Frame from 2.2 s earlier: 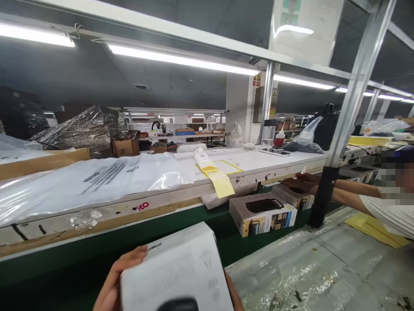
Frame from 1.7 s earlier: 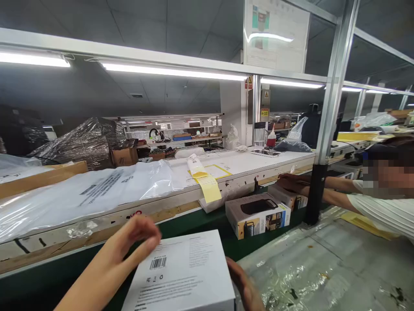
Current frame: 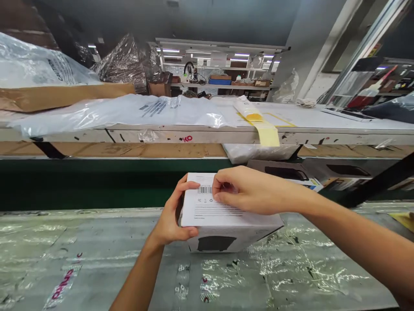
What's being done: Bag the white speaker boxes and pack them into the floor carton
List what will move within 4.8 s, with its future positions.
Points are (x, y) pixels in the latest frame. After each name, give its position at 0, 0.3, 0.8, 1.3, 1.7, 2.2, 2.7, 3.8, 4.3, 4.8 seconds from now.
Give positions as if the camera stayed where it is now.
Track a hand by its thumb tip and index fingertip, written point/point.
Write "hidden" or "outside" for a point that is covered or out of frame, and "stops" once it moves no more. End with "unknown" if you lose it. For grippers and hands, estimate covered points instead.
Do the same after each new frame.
white speaker box: (223, 216) (224, 212) (225, 217) (223, 207) stops
clear plastic bag: (142, 111) (142, 111) (142, 111) (165, 114) (168, 115) (166, 117) (158, 115) hidden hidden (261, 272)
left hand: (197, 233)/(199, 186) (196, 234)/(196, 185) (179, 235)/(195, 180) (74, 104)/(70, 109) (71, 78)/(72, 88) (68, 92)/(54, 91) (50, 56)/(59, 65) (166, 123)/(170, 116) (169, 92)/(162, 92) (264, 310)/(321, 268)
right hand: (219, 193)/(218, 201) (215, 193)/(217, 199) (215, 196)/(215, 188) (217, 181)/(221, 191) (219, 184)/(223, 191) stops

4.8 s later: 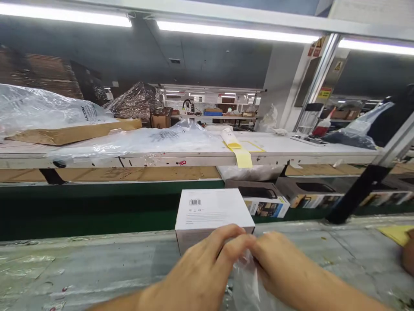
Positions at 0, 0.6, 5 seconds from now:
white speaker box: (212, 218) (212, 218) (238, 251)
clear plastic bag: (249, 285) (247, 283) (252, 251)
left hand: (237, 293)/(257, 238) (168, 236)/(173, 243) (224, 199)/(236, 198)
right hand: (242, 251)/(243, 261) (237, 225)/(259, 249) outside/(230, 266)

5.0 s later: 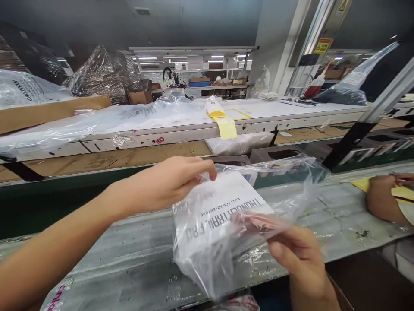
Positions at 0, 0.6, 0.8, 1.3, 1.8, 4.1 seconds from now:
white speaker box: (220, 220) (211, 227) (210, 228) outside hidden hidden
clear plastic bag: (230, 220) (217, 219) (216, 221) outside hidden hidden
left hand: (202, 174)/(215, 172) (247, 190)/(223, 184) (243, 189)/(224, 184) (22, 204)/outside unknown
right hand: (216, 284)/(208, 237) (228, 219)/(210, 213) (247, 231)/(232, 234) (221, 229)/(219, 234) (193, 242)/(193, 240) (195, 241)/(193, 239)

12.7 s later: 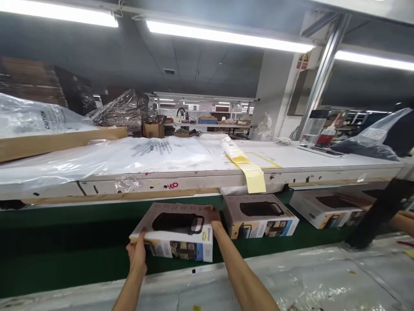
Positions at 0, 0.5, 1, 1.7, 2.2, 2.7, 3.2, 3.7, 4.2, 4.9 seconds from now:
white speaker box: (176, 231) (172, 262) (188, 273) (237, 305) (237, 305) (223, 309) outside (229, 294) stops
clear plastic bag: (129, 157) (129, 157) (129, 157) (129, 157) (129, 157) (129, 157) (129, 157) (152, 153) (122, 146) hidden
left hand: (143, 229)/(139, 235) (123, 263)/(128, 236) (191, 204)/(195, 201) (258, 180)/(253, 161) (220, 224)/(221, 192) outside/(192, 258) outside/(175, 233) (62, 157)/(58, 159) (14, 101)/(11, 91) unknown

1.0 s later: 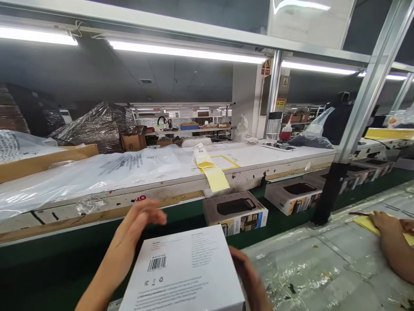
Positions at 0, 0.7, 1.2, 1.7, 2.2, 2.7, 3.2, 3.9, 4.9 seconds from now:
white speaker box: (161, 278) (188, 292) (188, 292) (178, 300) (191, 300) (191, 286) stops
clear plastic bag: (107, 173) (107, 173) (107, 173) (107, 173) (107, 173) (125, 167) (88, 166) outside outside
left hand: (152, 213)/(163, 210) (218, 181)/(216, 165) (170, 226)/(181, 198) outside/(156, 262) outside/(134, 243) (16, 187)/(11, 190) outside unknown

